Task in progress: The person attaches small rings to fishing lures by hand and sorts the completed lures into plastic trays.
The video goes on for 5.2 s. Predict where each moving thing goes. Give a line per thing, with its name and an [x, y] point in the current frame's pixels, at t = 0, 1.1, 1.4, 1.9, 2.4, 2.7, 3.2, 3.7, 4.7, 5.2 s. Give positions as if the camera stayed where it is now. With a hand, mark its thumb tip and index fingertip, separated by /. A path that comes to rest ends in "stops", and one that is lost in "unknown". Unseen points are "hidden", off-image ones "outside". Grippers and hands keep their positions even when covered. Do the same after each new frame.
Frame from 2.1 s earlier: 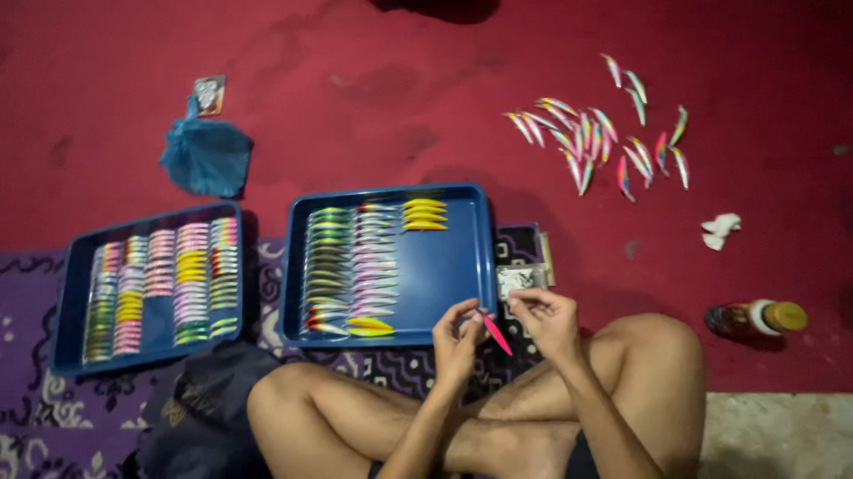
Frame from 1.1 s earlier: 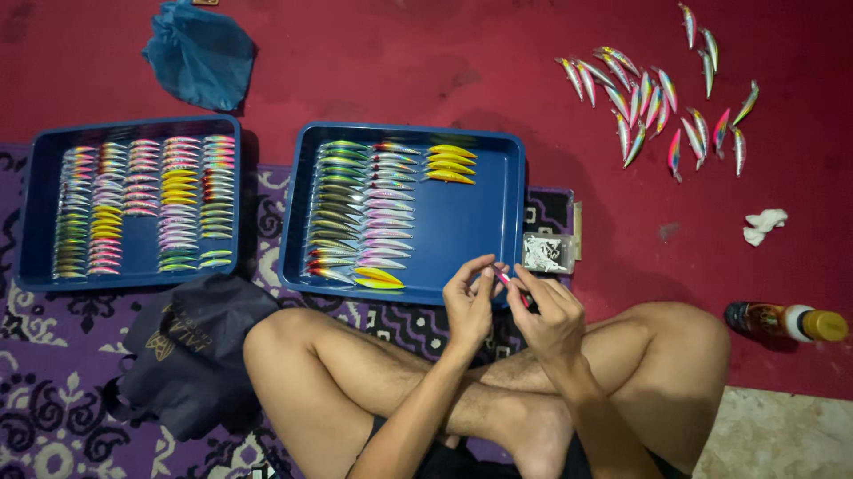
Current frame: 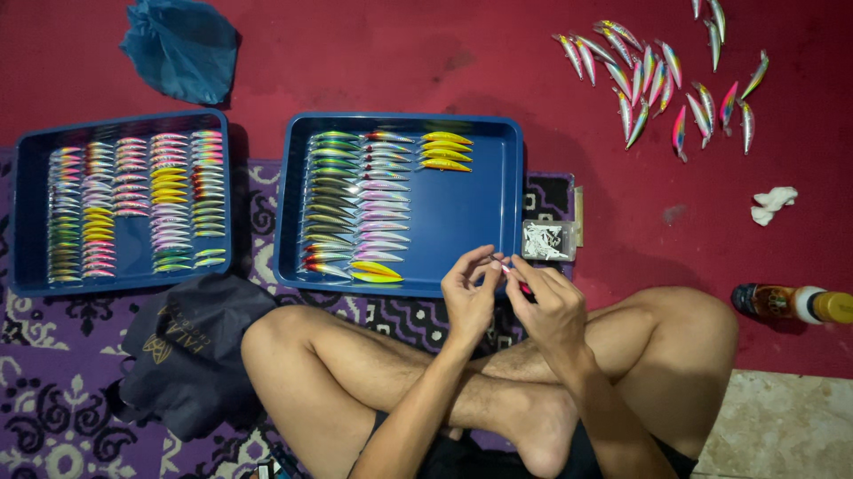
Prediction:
pink rainbow fishing lure: [517, 278] [506, 271] [510, 278] [453, 206] [440, 177] stops
pink rainbow fishing lure: [680, 130] [680, 130] [680, 130] [680, 130] [680, 130] [680, 130] [680, 130] [680, 130] [680, 133] [643, 189]
white and pink fishing lure: [698, 116] [698, 116] [698, 116] [698, 116] [698, 116] [698, 116] [698, 116] [698, 116] [628, 186] [594, 221]
left hand: [500, 263]/[493, 247] [496, 259]/[492, 245] [496, 262]/[477, 243] [454, 250]/[411, 230] [478, 255]/[458, 239] [483, 258]/[467, 243] [486, 259]/[472, 247] [488, 260]/[478, 250] [494, 256]/[490, 251] [502, 264]/[497, 259]
right hand: [515, 271]/[511, 255] [504, 278]/[512, 258] [496, 281]/[500, 267] [461, 214]/[462, 210] [444, 183]/[444, 175] [443, 182]/[444, 176] [443, 177]/[446, 171] [611, 121]/[621, 111] [670, 139]/[692, 130] [596, 239]/[605, 212]

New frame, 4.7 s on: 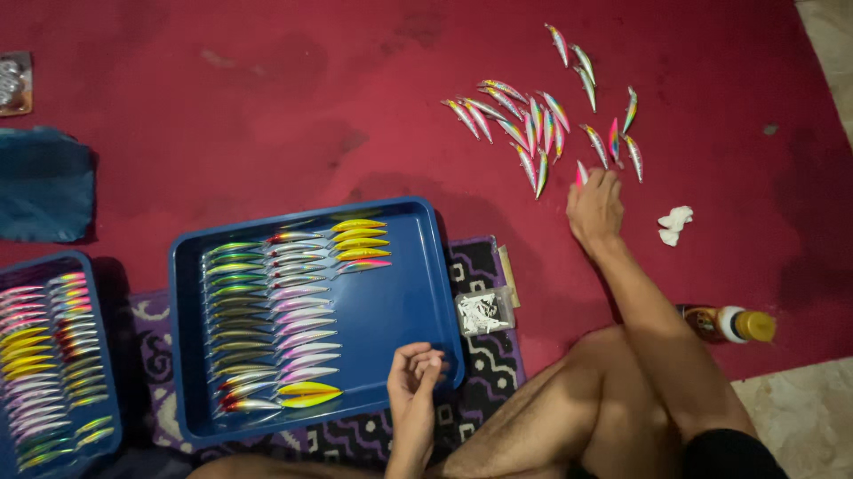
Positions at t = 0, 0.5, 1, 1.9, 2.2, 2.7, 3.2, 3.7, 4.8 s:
pink rainbow fishing lure: [581, 177] [560, 237] [537, 300] stops
white and pink fishing lure: [546, 238] [525, 278] [542, 291] stops
bunch of pink and white lures: [536, 129] [536, 129] [536, 129] [536, 129] [526, 117] [518, 121] [519, 118] [560, 222] [564, 291]
left hand: [432, 357]/[427, 348] [442, 366]/[437, 357] [442, 362]/[438, 355] [441, 355]/[438, 352] [443, 356]/[440, 354] [443, 356]/[442, 353] [444, 357]/[442, 354] [449, 361]/[446, 355] [458, 368]/[454, 360]
right hand: [573, 185]/[591, 174] [532, 295]/[533, 268] [617, 180]/[615, 172] [522, 120]/[539, 99] [506, 132]/[543, 93] [509, 132]/[531, 115] [518, 129]/[520, 120] [553, 227]/[550, 216] [563, 300]/[565, 275]

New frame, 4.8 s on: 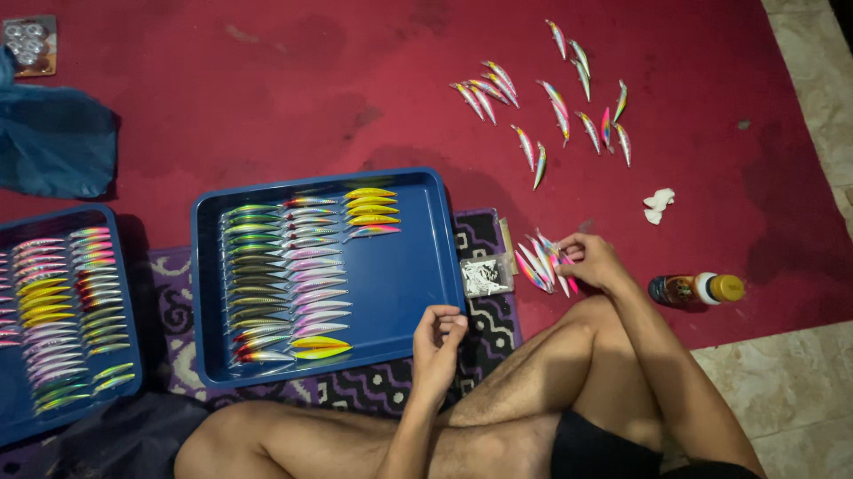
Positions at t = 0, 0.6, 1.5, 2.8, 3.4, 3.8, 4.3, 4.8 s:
pink rainbow fishing lure: [606, 128] [606, 128] [606, 128] [606, 128] [613, 130] [607, 212] [585, 265] [584, 272]
white rainbow fishing lure: [554, 98] [554, 98] [545, 185] [573, 260] stops
left hand: [463, 319]/[459, 313] [463, 315]/[456, 308] [466, 315]/[457, 305] [475, 320]/[466, 312] [475, 319]/[467, 310] [475, 329]/[468, 319] stops
right hand: [556, 272]/[558, 249] [573, 136]/[567, 134] [550, 193]/[558, 192] [603, 214]/[590, 212] [629, 148]/[626, 150] [651, 203]/[644, 207] [578, 232]/[576, 232] [577, 255]/[574, 235]

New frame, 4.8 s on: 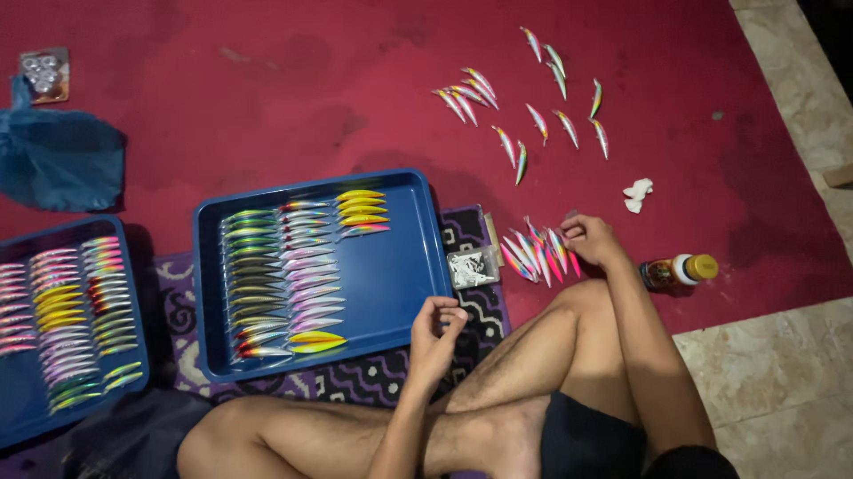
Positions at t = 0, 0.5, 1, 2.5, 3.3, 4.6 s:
pink rainbow fishing lure: [573, 261] [526, 249] [447, 314] [438, 316] [432, 317] [451, 337]
left hand: [465, 314]/[457, 305] [468, 312]/[455, 292] [458, 318]/[437, 285] [449, 304]/[447, 301] [442, 315]/[438, 315] [453, 345]/[455, 308]
right hand: [566, 245]/[561, 226] [536, 255]/[529, 232] [484, 293]/[478, 274] [456, 288]/[448, 288] [445, 308]/[440, 305] [485, 272]/[482, 265]

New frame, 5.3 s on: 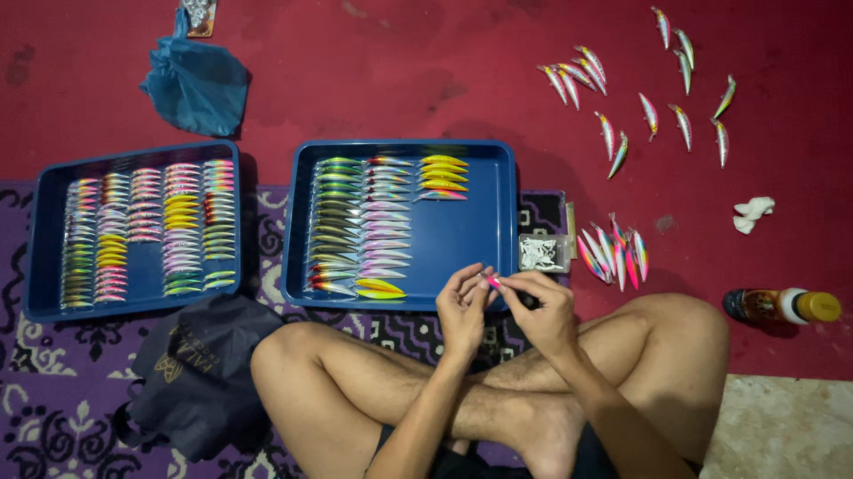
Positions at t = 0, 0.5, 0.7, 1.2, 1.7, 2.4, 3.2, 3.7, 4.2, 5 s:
pink rainbow fishing lure: [497, 283] [497, 281] [498, 283] [501, 285] [496, 285] [490, 278] [426, 204] [426, 199] [426, 198] [441, 203]
left hand: [486, 281]/[481, 265] [488, 281]/[482, 266] [487, 280]/[482, 266] [491, 278]/[483, 266] [486, 275]/[478, 266] [495, 281]/[478, 267] [473, 271]/[459, 262] [479, 271]/[472, 266] [477, 268]/[473, 266] [470, 274]/[479, 284]
right hand: [499, 285]/[495, 280] [500, 283]/[496, 280] [500, 282]/[496, 278] [498, 284]/[494, 280] [499, 291]/[501, 274] [496, 294]/[498, 274] [439, 213]/[438, 207] [439, 209]/[437, 202] [437, 204]/[434, 197] [602, 242]/[599, 235]

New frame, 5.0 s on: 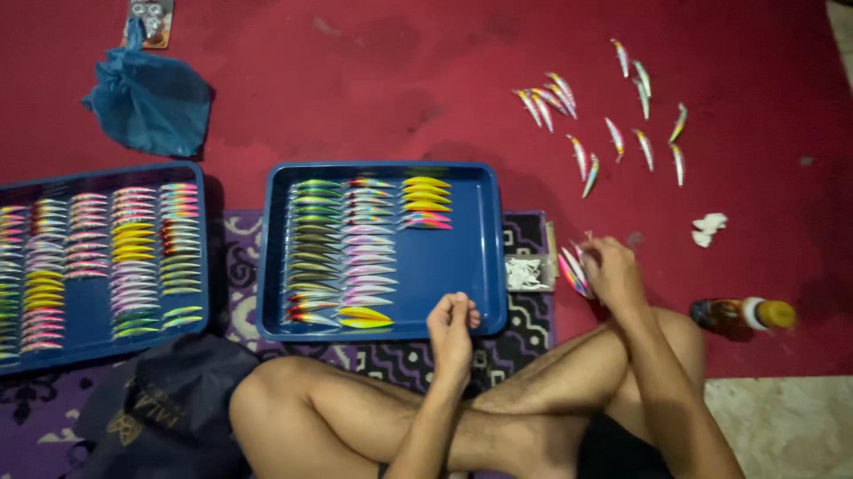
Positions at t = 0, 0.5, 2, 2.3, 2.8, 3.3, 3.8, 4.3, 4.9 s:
pink rainbow fishing lure: [570, 274] [560, 269] [488, 314] [491, 317] [476, 303] [480, 311] [466, 308] [475, 310] [478, 312]
left hand: [461, 295]/[470, 305] [475, 299]/[478, 312] [486, 302]/[475, 275] [490, 305]/[477, 275] [483, 305]/[469, 276] [502, 306]/[500, 291] [487, 295]/[490, 294] [493, 299]/[494, 298] [499, 301]/[498, 302]
right hand: [584, 257]/[581, 250] [568, 277]/[572, 278] [537, 279]/[530, 273] [538, 278]/[532, 269] [537, 279]/[534, 272] [507, 294]/[507, 289] [504, 303]/[495, 295] [495, 295]/[501, 288] [498, 292]/[491, 291]

